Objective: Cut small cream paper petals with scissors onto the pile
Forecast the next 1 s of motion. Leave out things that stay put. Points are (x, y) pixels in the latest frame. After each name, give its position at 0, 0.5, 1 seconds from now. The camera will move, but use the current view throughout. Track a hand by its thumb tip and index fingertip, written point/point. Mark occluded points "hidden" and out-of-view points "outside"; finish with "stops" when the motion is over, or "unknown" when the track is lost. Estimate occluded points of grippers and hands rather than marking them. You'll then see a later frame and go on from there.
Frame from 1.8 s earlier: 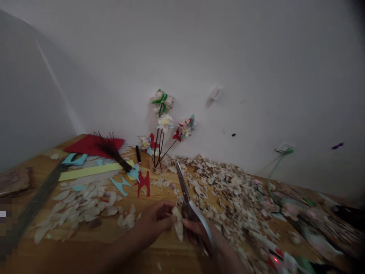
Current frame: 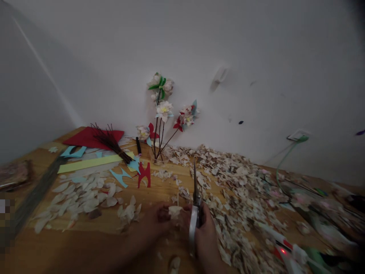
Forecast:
silver scissors: (195, 205) (206, 202) (202, 201)
cream paper piece: (175, 212) (175, 221) (178, 245)
left hand: (183, 222)/(176, 210) (179, 225)/(172, 216) (180, 260)/(179, 244)
right hand: (182, 212)/(189, 207) (192, 205)/(200, 202) (190, 206)/(197, 203)

